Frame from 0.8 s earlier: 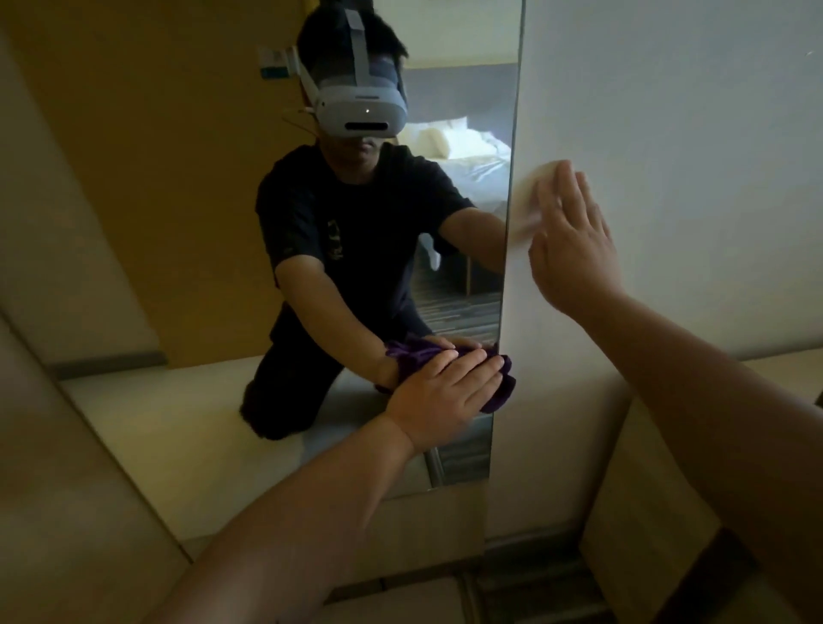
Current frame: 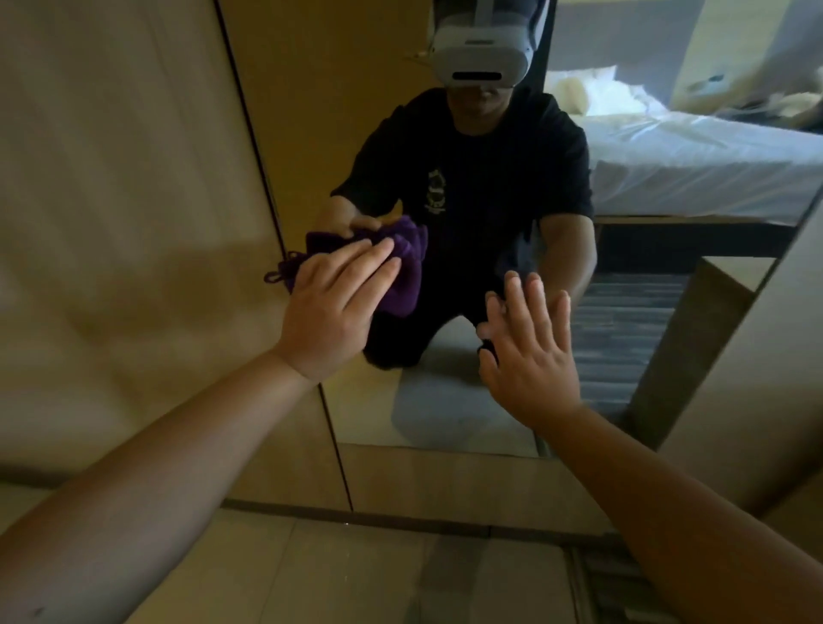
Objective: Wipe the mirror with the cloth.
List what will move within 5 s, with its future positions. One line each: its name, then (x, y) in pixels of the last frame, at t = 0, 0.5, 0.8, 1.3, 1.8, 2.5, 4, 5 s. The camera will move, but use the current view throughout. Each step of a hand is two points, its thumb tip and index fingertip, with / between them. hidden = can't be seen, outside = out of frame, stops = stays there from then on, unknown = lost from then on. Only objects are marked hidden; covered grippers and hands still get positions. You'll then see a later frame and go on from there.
purple cloth: (364, 270) (378, 412) (379, 424) (457, 300) (437, 440) (557, 256) (579, 427) (689, 332)
left hand: (370, 276)/(389, 254) (388, 417)/(410, 398) (388, 429)/(410, 410) (473, 304)/(500, 287) (436, 448)/(467, 433) (581, 268)/(609, 243) (593, 438)/(618, 427) (719, 354)/(753, 327)
right hand: (491, 343)/(498, 292) (484, 336)/(492, 290) (487, 335)/(495, 287) (546, 345)/(547, 296) (546, 339)/(547, 297) (649, 316)/(669, 271) (736, 306)/(748, 268) (787, 322)/(822, 273)

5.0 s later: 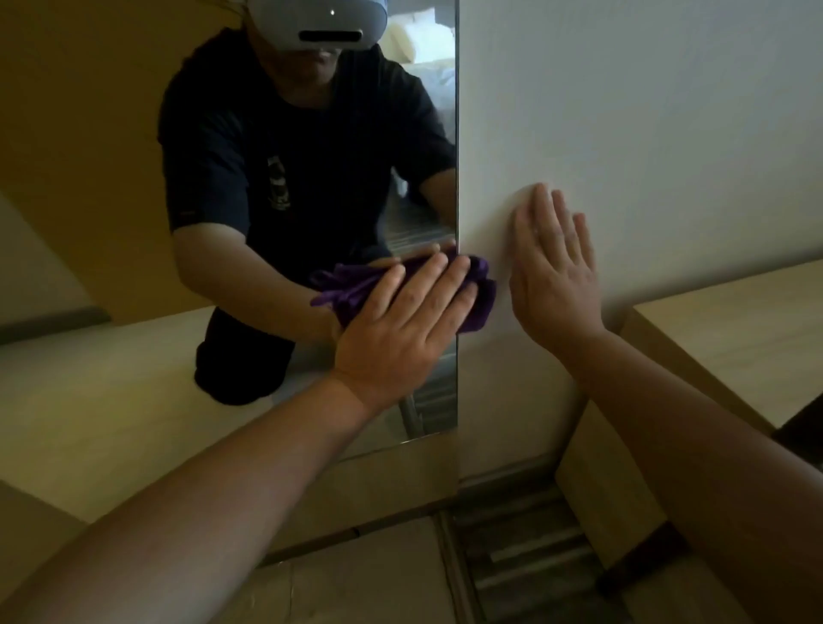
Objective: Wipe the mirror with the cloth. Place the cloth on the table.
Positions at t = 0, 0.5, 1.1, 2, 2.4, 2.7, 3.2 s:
purple cloth: (414, 296) (404, 432) (384, 428) hidden hidden hidden hidden
left hand: (448, 312)/(468, 276) (412, 445)/(439, 421) (395, 450)/(421, 407) unknown
right hand: (517, 258)/(527, 200) (520, 254)/(529, 201) (525, 275)/(527, 204) unknown

